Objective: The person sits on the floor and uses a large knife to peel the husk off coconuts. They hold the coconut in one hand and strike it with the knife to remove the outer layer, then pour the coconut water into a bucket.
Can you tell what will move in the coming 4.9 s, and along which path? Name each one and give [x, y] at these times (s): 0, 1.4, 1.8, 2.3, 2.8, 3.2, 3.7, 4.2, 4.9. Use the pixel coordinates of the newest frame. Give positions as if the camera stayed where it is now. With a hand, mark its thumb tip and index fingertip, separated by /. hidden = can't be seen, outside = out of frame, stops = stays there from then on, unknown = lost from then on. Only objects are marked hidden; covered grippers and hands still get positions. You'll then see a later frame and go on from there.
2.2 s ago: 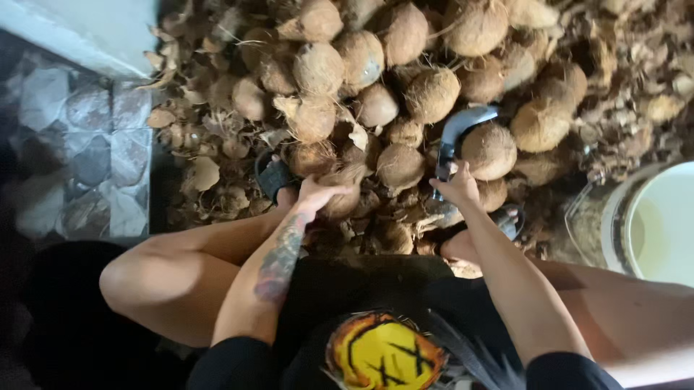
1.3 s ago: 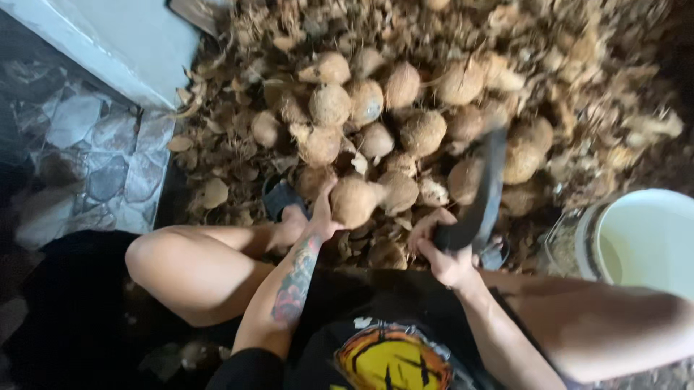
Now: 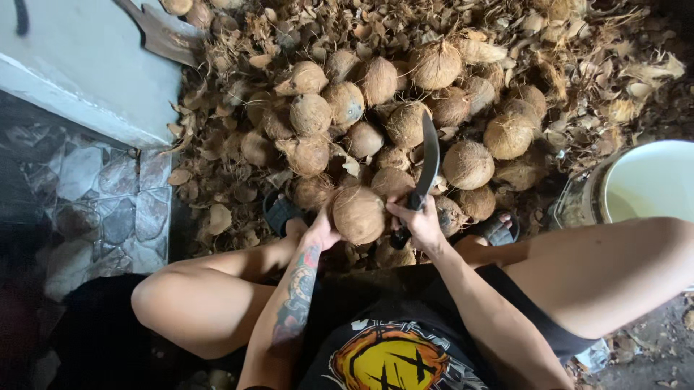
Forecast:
large curved knife: [428, 168] [429, 156] [394, 205] [385, 230] [374, 233] [366, 229] [376, 223] [493, 233] [374, 215]
brown coconut: [359, 214] [344, 192] [342, 201] [344, 205] [341, 209] [337, 205] [337, 207] [340, 209] [332, 200]
left hand: [341, 193]/[354, 202] [317, 175]/[339, 177] [321, 197]/[338, 192] [321, 195]/[333, 195] [321, 197]/[326, 202] [318, 191]/[326, 194] [318, 190]/[324, 196] [316, 199]/[334, 196] [304, 198]/[313, 195]
right hand: [385, 211]/[390, 206] [410, 196]/[415, 181] [388, 249]/[391, 257] [393, 279]/[406, 296] [386, 283]/[396, 290] [377, 272]/[397, 283] [382, 265]/[385, 263] [397, 277]/[409, 278] [390, 274]/[396, 275]

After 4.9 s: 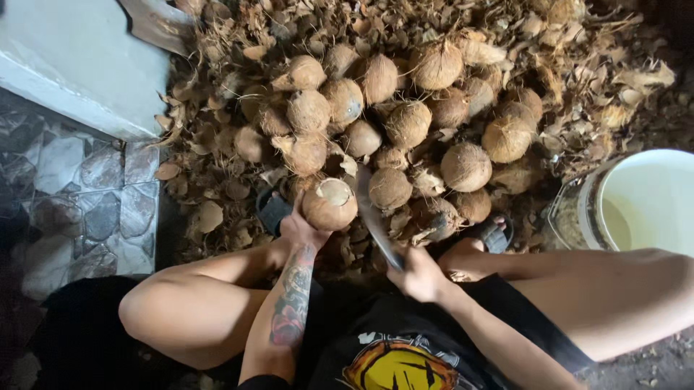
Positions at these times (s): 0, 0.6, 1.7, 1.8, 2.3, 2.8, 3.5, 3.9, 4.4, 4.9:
large curved knife: [374, 222] [394, 251] [553, 354] [382, 243] [558, 343] [465, 223] [538, 195] [384, 237] [366, 240] [409, 255]
brown coconut: [330, 205] [337, 212] [337, 216] [336, 208] [336, 215] [336, 217] [340, 209] [336, 207] [332, 207] [330, 210]
left hand: [301, 203]/[310, 199] [310, 199]/[318, 199] [320, 205]/[338, 203] [318, 195]/[329, 196] [316, 198]/[330, 202] [318, 201]/[336, 206] [320, 192]/[331, 191] [307, 187]/[311, 181] [323, 199]/[326, 205] [308, 197]/[322, 199]
right hand: [389, 283]/[395, 284] [391, 286]/[398, 286] [417, 281]/[420, 294] [386, 282]/[392, 278] [411, 286]/[411, 286] [413, 279]/[416, 286] [431, 266]/[423, 281] [389, 279]/[394, 292] [369, 266]/[376, 285] [389, 284]/[391, 278]

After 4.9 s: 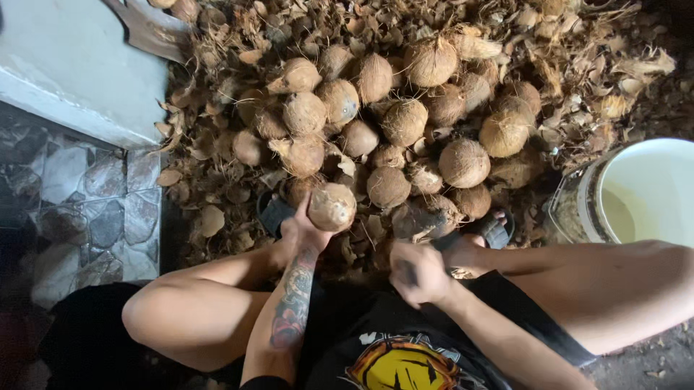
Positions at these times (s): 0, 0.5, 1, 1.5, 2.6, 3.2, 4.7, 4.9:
large curved knife: [410, 249] [425, 318] [464, 211] [386, 215] [383, 214] [384, 211] [374, 232] [396, 213]
left hand: [308, 194]/[323, 197] [312, 194]/[331, 195] [313, 195]/[320, 194] [305, 195]/[315, 191] [304, 192]/[317, 191] [300, 181]/[317, 185] [305, 196]/[331, 195] [300, 192]/[321, 190]
right hand: [390, 279]/[392, 273] [393, 287]/[402, 294] [403, 266]/[402, 276] [381, 278]/[396, 298] [392, 260]/[398, 274] [395, 273]/[400, 285] [389, 284]/[393, 255] [402, 261]/[419, 291]

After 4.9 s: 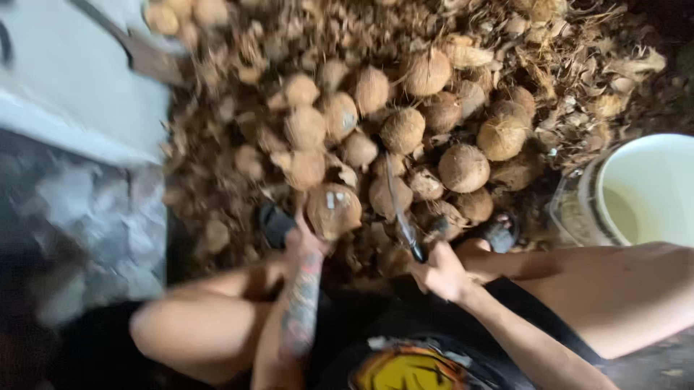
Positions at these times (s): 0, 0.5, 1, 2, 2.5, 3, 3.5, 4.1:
large curved knife: [400, 217] [385, 234] [541, 360] [409, 229] [373, 233] [569, 263] [382, 220] [394, 209]
brown coconut: [333, 211] [343, 215] [346, 213] [335, 201] [342, 208] [329, 201] [340, 206] [330, 185]
left hand: [305, 197]/[326, 194] [327, 200]/[344, 203] [331, 194]/[339, 202] [314, 184]/[328, 185] [326, 198]/[333, 200] [299, 197]/[333, 186] [312, 191]/[328, 189] [287, 177]/[320, 158]
right hand: [407, 264]/[425, 294] [399, 285]/[414, 308] [409, 282]/[413, 278] [403, 258]/[408, 270] [391, 287]/[406, 299] [421, 295]/[425, 305] [396, 271]/[407, 275] [400, 261]/[401, 268]

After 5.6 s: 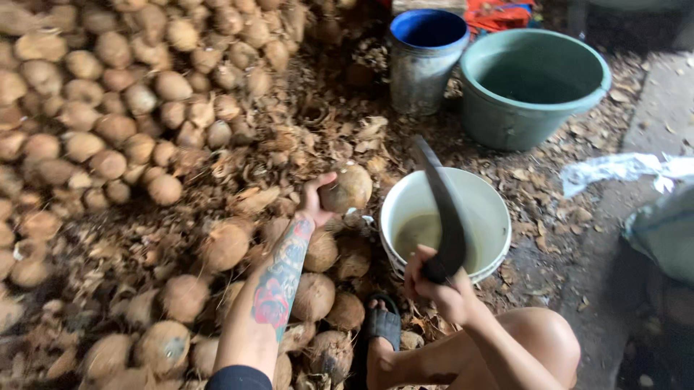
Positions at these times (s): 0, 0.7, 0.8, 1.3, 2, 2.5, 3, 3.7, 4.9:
large curved knife: [446, 211] [457, 207] [463, 208] [481, 200] [490, 194] [482, 201] [483, 204] [457, 194] hidden
brown coconut: [346, 188] [406, 155] [410, 153] [425, 141] [444, 140] [446, 160] [428, 197] [300, 194] outside
left hand: [335, 179]/[345, 178] [412, 163]/[421, 132] [417, 163]/[426, 129] [433, 163]/[446, 120] [443, 172]/[468, 129] [435, 186]/[466, 156] [400, 209]/[443, 205] [309, 187]/[293, 168] outside
right hand: [414, 287]/[421, 290] [468, 260]/[468, 265] [468, 261]/[470, 261] [484, 249]/[478, 244] [509, 246]/[492, 242] [508, 256]/[492, 247] [501, 254]/[499, 254] [451, 230]/[457, 234] [177, 345]/[191, 334]

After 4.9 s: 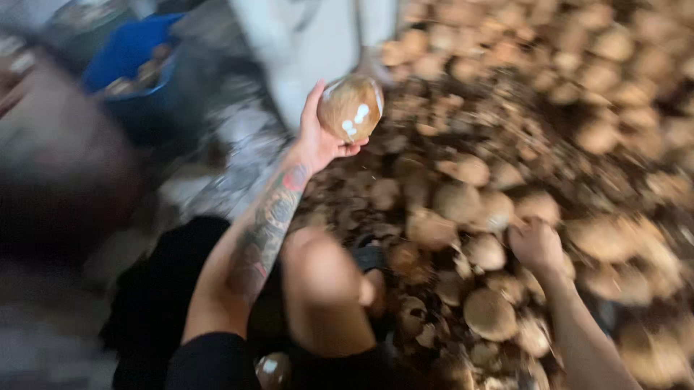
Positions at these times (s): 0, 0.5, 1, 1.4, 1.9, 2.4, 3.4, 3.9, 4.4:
large curved knife: hidden hidden hidden hidden [624, 347] [611, 320] [547, 327] outside [478, 343]
brown coconut: [350, 108] [195, 218] [214, 270] hidden hidden hidden hidden hidden hidden
brown coconut: [457, 202] [457, 202] [457, 202] [457, 202] [457, 202] [457, 201] [430, 281] [440, 292] [429, 291]
left hand: [321, 89]/[359, 112] [175, 193]/[195, 203] [240, 266]/[244, 281] [233, 262]/[234, 261] [314, 137]/[336, 119] [465, 220]/[434, 184] [417, 250]/[433, 259] [437, 268]/[448, 281] [425, 272]/[438, 284]
right hand: [516, 235]/[521, 239] [204, 228]/[205, 213] [247, 251]/[243, 248] [249, 224]/[247, 220] outside/[690, 192] [579, 327]/[586, 331] [502, 370]/[499, 373] outside outside

